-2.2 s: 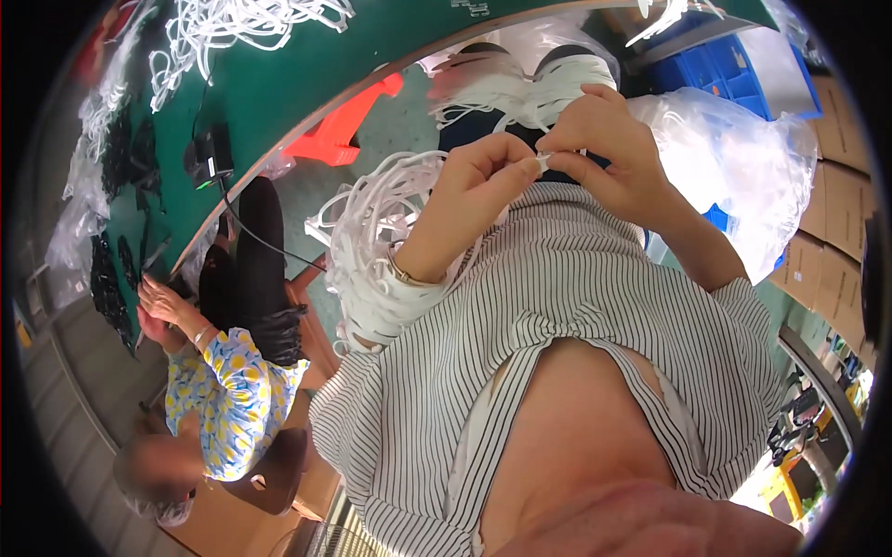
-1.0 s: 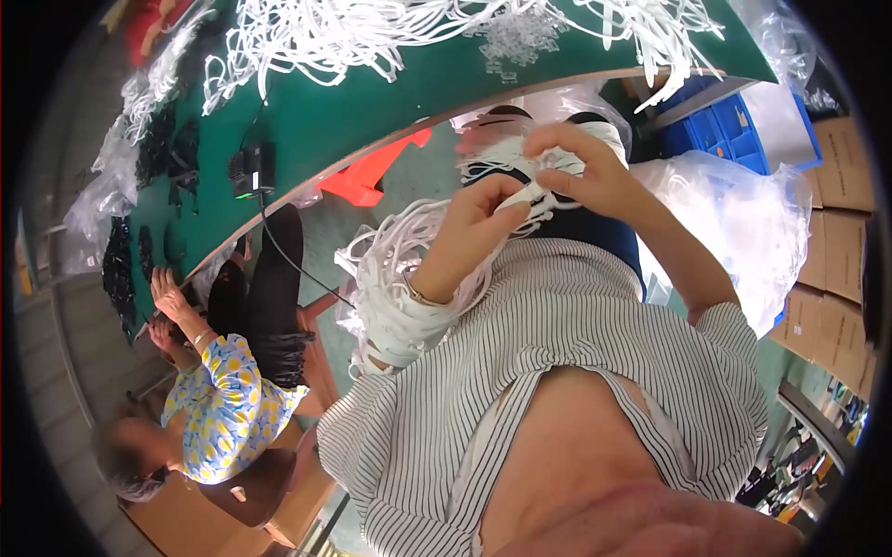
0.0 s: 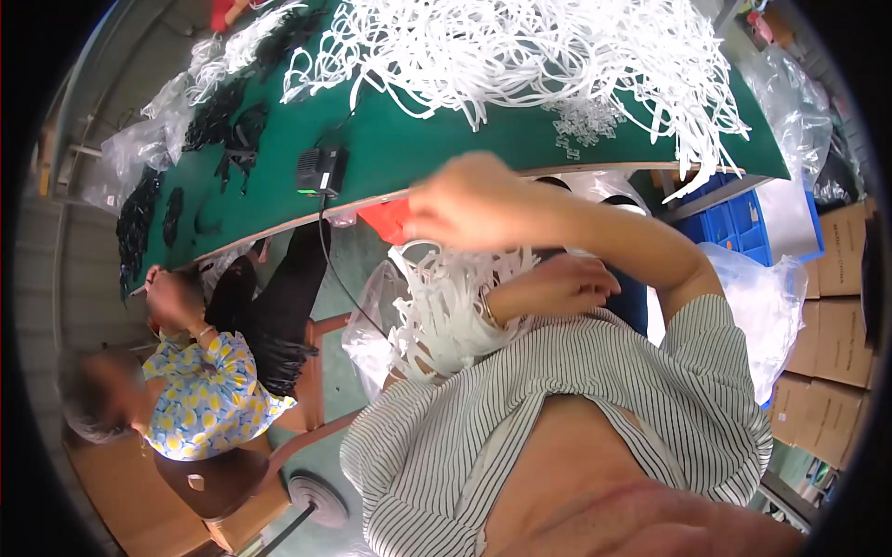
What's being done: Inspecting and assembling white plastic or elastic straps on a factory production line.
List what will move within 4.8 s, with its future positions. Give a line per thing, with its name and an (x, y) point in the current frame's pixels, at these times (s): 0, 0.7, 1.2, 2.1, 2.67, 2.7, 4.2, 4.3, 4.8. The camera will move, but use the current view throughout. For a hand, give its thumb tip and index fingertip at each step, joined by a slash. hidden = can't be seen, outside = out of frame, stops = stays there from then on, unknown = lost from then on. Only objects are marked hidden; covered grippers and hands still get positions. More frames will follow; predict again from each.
white elastic strap: hidden hidden hidden (606, 310) (631, 291) (632, 291) (589, 265) (586, 262) (559, 257)
bundle of white strap loops: (446, 309) (434, 313) (450, 308) (503, 292) (494, 286) (492, 285) (453, 298) stops
left hand: (602, 301)/(620, 286) (567, 266)/(575, 255) (575, 290)/(584, 246) (593, 303)/(607, 294) (623, 282)/(633, 279) (622, 282)/(632, 279) (579, 266)/(581, 259) (578, 266)/(580, 259) (541, 257)/(550, 254)
right hand: (424, 223)/(441, 211) (455, 36)/(465, 43) (545, 268)/(539, 273) (642, 259)/(645, 253) (654, 271)/(644, 273) (653, 272)/(643, 274) (597, 268)/(602, 258) (595, 264)/(602, 250) (579, 243)/(571, 250)

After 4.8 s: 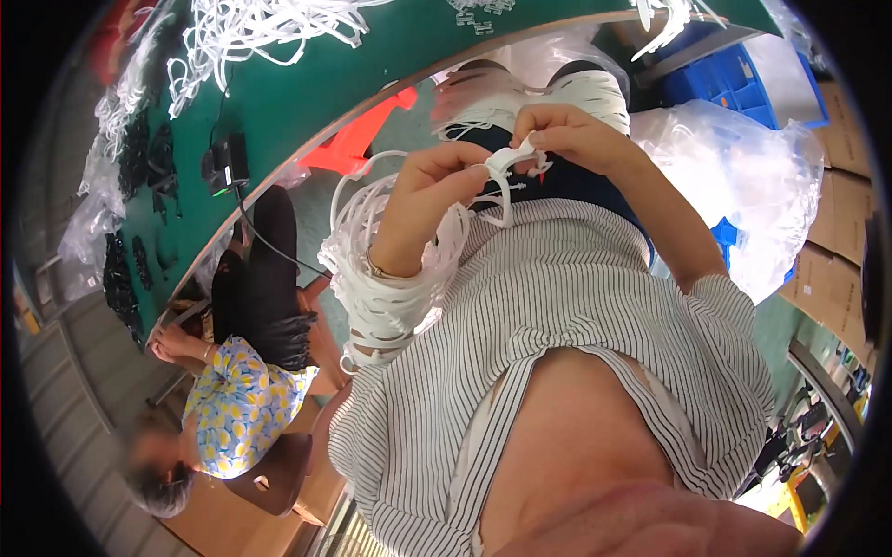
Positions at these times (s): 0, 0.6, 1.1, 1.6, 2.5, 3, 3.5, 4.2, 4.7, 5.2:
white elastic strap: (507, 163) (520, 167) (527, 162) (532, 164) (543, 187) (516, 164) (516, 188) (524, 185) (517, 183) (501, 166)
left hand: (480, 173)/(494, 164) (492, 188)/(500, 192) (490, 193)/(495, 198) (500, 196)/(506, 199) (523, 211)/(522, 210) (500, 190)/(502, 194) (498, 193)/(505, 196) (502, 192)/(503, 189) (498, 190)/(507, 168) (499, 180)/(495, 153)
right hand: (531, 138)/(524, 148) (553, 156)/(546, 148) (564, 148)/(542, 134) (569, 143)/(546, 134) (510, 53)/(505, 30) (495, 114)/(488, 111) (511, 168)/(502, 168) (524, 174)/(520, 174) (526, 174)/(526, 175) (516, 162)/(513, 156)

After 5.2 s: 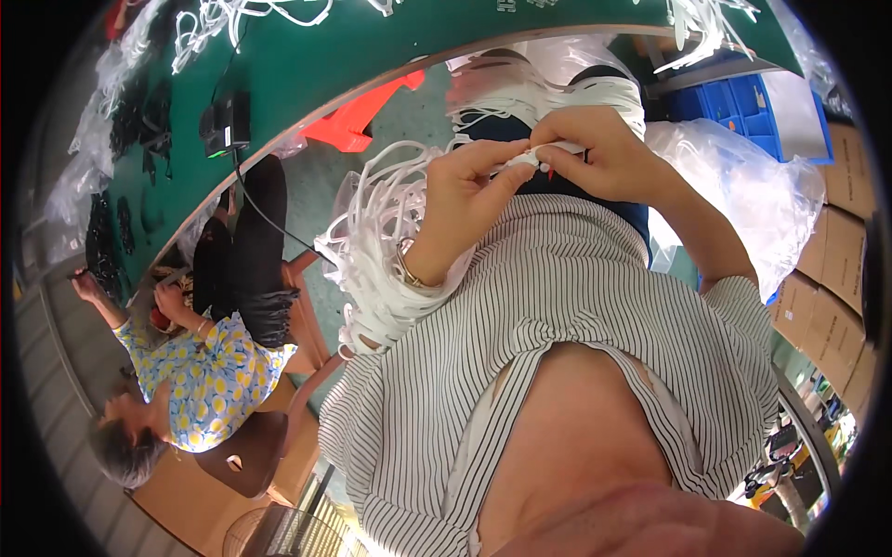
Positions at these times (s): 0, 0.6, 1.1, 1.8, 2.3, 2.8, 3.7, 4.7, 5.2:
white elastic strap: (530, 159) (523, 157) (529, 161) (544, 173) (530, 160) (656, 55) (772, 209) (533, 105) (561, 128)
bundle of white strap loops: (381, 251) (376, 248) (380, 248) (384, 248) (384, 246) (392, 243) (430, 203) (407, 234) (395, 230)
left hand: (525, 173)/(525, 144) (525, 166)/(520, 159) (515, 164)/(513, 158) (530, 189)/(533, 180) (511, 158)/(529, 164) (495, 130)/(522, 134) (500, 76)/(511, 69) (548, 123)/(562, 130) (496, 99)/(531, 116)
right hand: (547, 157)/(544, 150) (540, 159)/(538, 146) (542, 157)/(547, 161) (550, 166)/(556, 172) (544, 156)/(536, 139) (706, 84)/(652, 53) (850, 263)/(845, 228) (561, 167)/(581, 82) (569, 163)/(588, 87)

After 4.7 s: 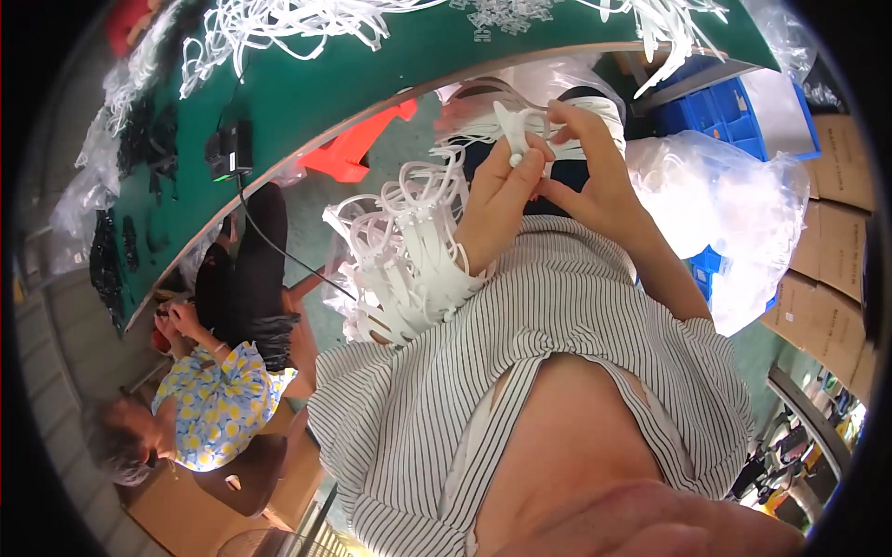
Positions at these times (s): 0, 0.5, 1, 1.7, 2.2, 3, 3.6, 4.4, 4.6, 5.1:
white elastic strap: (516, 134) (541, 153) (540, 144) (535, 144) (518, 125) (534, 171) (531, 191) (531, 193) (538, 141) (533, 143)
bundle of white strap loops: (407, 255) (396, 251) (392, 246) (385, 243) (381, 242) (362, 264) (360, 269) (366, 265) (364, 262) (369, 255)
left hand: (529, 150)/(543, 155) (482, 131)/(514, 144) (492, 134)/(512, 139) (506, 133)/(521, 136) (517, 135)/(510, 121) (495, 179)/(490, 182) (505, 203)/(492, 206) (509, 194)/(499, 198) (503, 149)/(501, 154) (495, 113)/(505, 127)
right hand: (544, 189)/(559, 109) (551, 185)/(565, 114) (554, 205)/(555, 115) (544, 193)/(544, 110) (516, 161)/(521, 105) (570, 194)/(549, 152) (567, 192)/(567, 190) (559, 192)/(554, 185) (571, 149)/(569, 155) (573, 136)/(579, 146)

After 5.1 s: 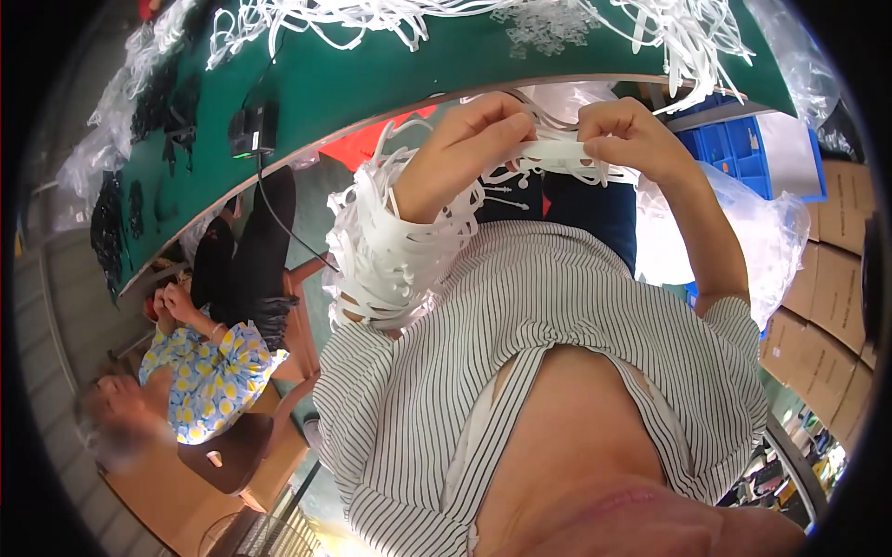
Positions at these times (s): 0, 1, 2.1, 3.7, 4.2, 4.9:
white elastic strap: (555, 153) (556, 158) (545, 163) (568, 200) (569, 195) (567, 203)
bundle of white strap loops: (397, 237) (391, 237) (408, 218) (404, 238) (407, 242) (409, 247)
left hand: (526, 123)/(532, 136) (534, 161)/(534, 147) (508, 83)/(511, 76) (558, 184)/(567, 170) (565, 198)/(568, 188) (561, 208)/(564, 213)
right hand: (589, 151)/(593, 160) (573, 168)/(587, 165) (587, 172)/(588, 168) (593, 191)/(598, 184) (593, 194)/(595, 192) (582, 199)/(585, 193)

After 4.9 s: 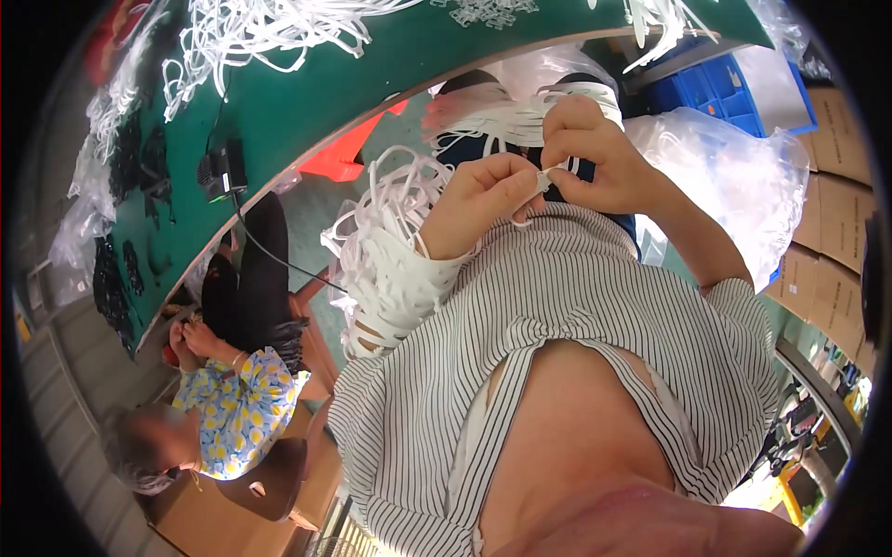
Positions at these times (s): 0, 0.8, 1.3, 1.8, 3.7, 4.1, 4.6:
white elastic strap: (542, 181) (546, 182) (525, 169) (536, 202) (342, 216) hidden hidden
bundle of white strap loops: (390, 258) (389, 261) (388, 261) (386, 256) (406, 248) (360, 279) (358, 279)
left hand: (536, 189)/(541, 192) (526, 189)/(536, 191) (514, 176)/(516, 175) (525, 194)/(533, 201) (567, 217)/(570, 202) (499, 211)/(514, 201) (483, 198)/(496, 188)
right hand: (558, 174)/(559, 168) (549, 201)/(539, 170) (539, 174)/(534, 160) (554, 204)/(546, 193) (372, 233)/(401, 202) (303, 7)/(332, 0) outside

